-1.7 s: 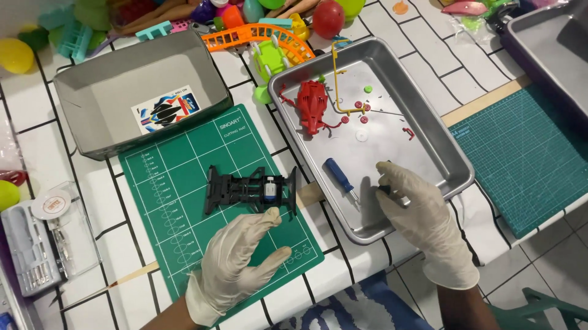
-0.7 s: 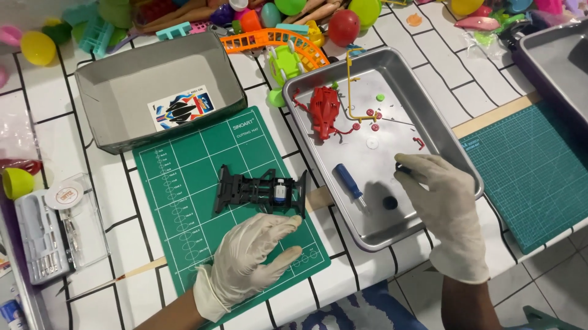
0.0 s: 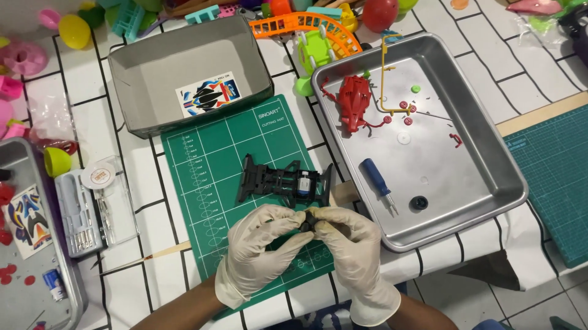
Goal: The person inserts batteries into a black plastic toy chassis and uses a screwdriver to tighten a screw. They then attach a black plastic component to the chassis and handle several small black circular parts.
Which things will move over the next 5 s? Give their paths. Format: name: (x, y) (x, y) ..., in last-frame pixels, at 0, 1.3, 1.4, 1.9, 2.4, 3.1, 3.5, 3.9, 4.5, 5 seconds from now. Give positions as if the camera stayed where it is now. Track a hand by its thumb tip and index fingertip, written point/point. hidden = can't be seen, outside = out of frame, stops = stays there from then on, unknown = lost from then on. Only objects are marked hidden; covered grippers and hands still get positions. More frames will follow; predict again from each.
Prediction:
small black wheel with tire: (310, 221) (313, 235) (311, 232) (308, 232) (306, 235) (304, 234) (305, 219) (314, 240) (455, 176) (455, 118)
left hand: (314, 234)/(300, 220) (316, 255)/(305, 229) (312, 248)/(303, 231) (309, 248)/(300, 216) (307, 248)/(297, 232) (305, 241)/(272, 255) (305, 229)/(301, 216) (318, 246)/(313, 217) (281, 195)/(263, 153) (279, 195)/(267, 163)
right hand: (317, 225)/(317, 214) (320, 241)/(314, 229) (318, 241)/(314, 224) (315, 240)/(319, 214) (312, 246)/(312, 224) (307, 236)/(310, 226) (308, 231)/(311, 202) (308, 247)/(318, 223) (457, 185)/(443, 169) (444, 119)/(444, 116)

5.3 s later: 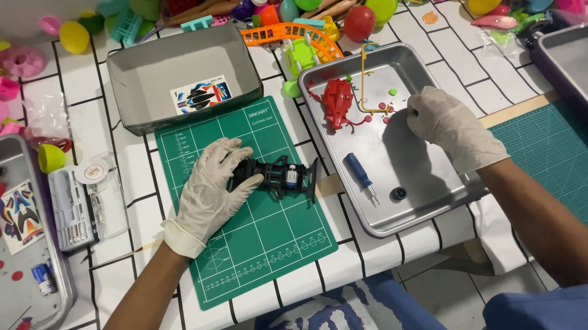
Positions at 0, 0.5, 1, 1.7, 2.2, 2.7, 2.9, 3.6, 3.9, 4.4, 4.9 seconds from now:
small black wheel with tire: (413, 113) (436, 123) (333, 227) (306, 200) (305, 209) (305, 207) (295, 202) (299, 200) (299, 201) (295, 200) (291, 205)
thin metal axle rod: hidden hidden hidden hidden (300, 232) (297, 229) (291, 220) (297, 222) (298, 222) (296, 224) (291, 223)
left hand: (262, 178)/(251, 152) (265, 178)/(260, 169) (320, 239)/(321, 213) (271, 206)/(276, 208) (287, 218)/(268, 239) (289, 215)/(268, 237) (281, 209)/(267, 230) (286, 213)/(269, 233) (286, 215)/(270, 235) stops
right hand: (414, 117)/(417, 116) (422, 129)/(421, 129) (320, 218)/(322, 219) (306, 213)/(307, 192) (313, 214)/(305, 195) (309, 205)/(300, 196) (297, 219)/(294, 189) (300, 209)/(296, 188) (300, 209)/(297, 188) (294, 210)/(293, 186) (291, 213)/(289, 189)

